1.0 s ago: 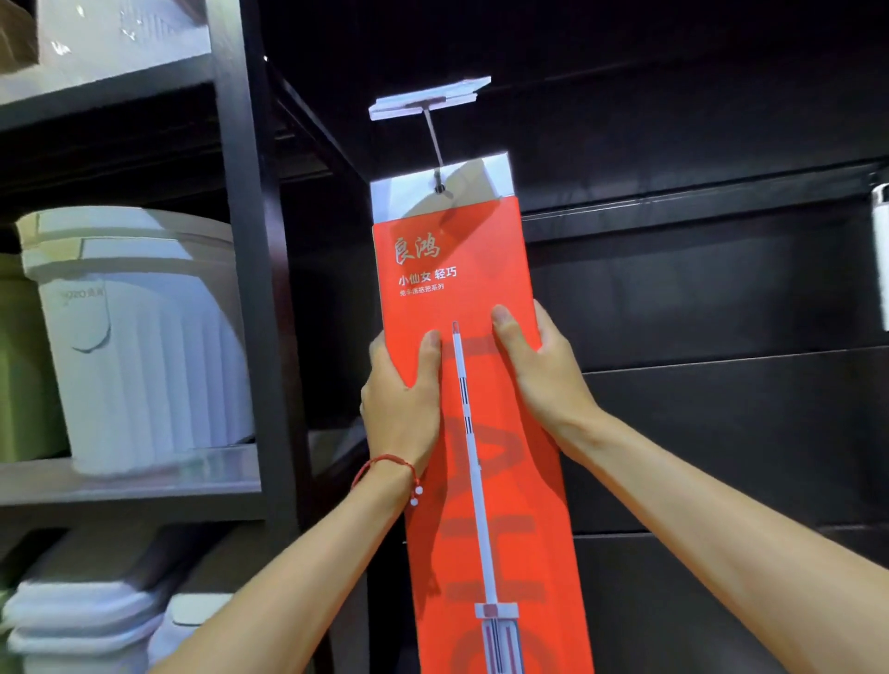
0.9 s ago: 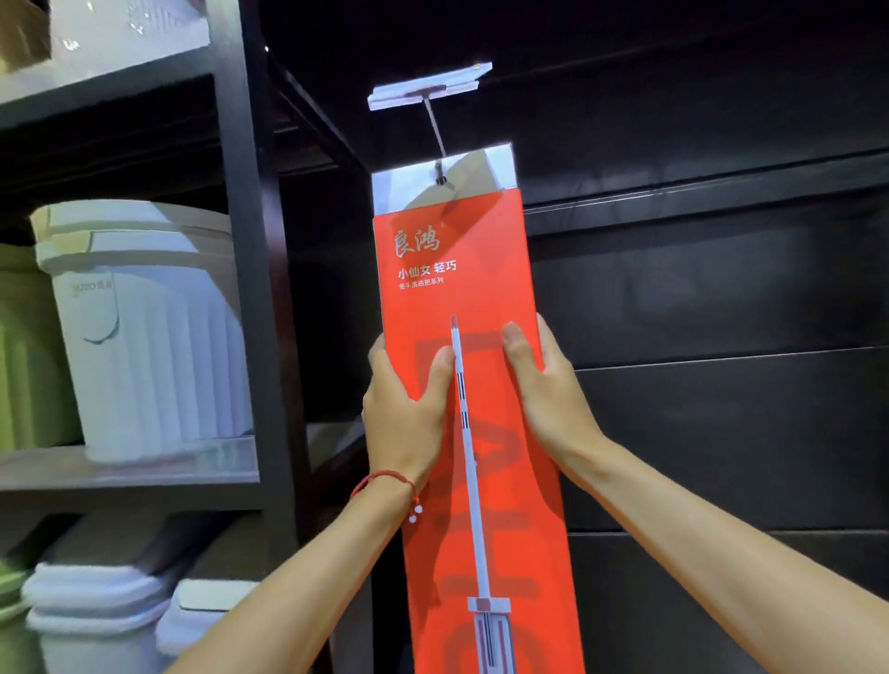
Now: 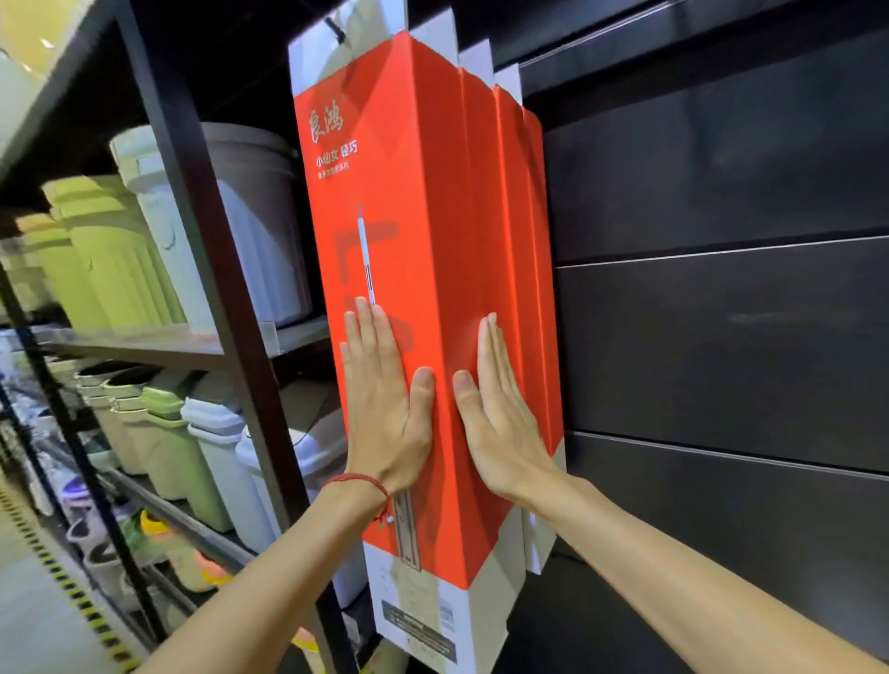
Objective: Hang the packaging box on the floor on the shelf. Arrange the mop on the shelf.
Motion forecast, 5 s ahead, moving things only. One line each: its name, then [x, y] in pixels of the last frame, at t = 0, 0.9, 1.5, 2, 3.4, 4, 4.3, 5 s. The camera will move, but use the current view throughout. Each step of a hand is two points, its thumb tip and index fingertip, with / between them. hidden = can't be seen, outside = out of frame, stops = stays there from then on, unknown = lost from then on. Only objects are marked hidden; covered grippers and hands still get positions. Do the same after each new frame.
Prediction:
tall red mop packaging box: [403, 382] [402, 369] [402, 368] [404, 360] [400, 367] [386, 378] stops
left hand: [424, 358]/[374, 306] [415, 373]/[374, 322] [416, 371]/[373, 321] [418, 373]/[376, 323] [424, 492]/[404, 423] outside outside outside
right hand: [459, 372]/[486, 318] [499, 407]/[525, 391] [517, 410]/[538, 399] [498, 434]/[528, 417] [525, 541]/[534, 529] outside outside unknown

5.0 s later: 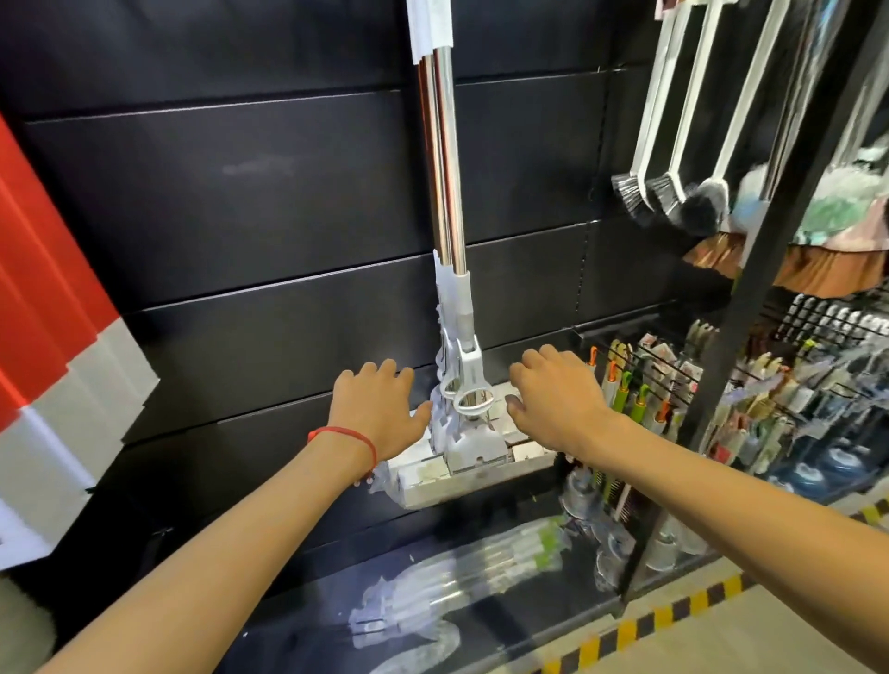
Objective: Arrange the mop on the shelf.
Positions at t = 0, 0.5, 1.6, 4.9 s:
left hand: [431, 395]/[403, 384] [442, 298]/[428, 297] [452, 273]/[449, 268] [471, 329]/[474, 301]
right hand: [504, 393]/[516, 379] [476, 293]/[480, 303] [470, 267]/[448, 265] [477, 317]/[465, 316]

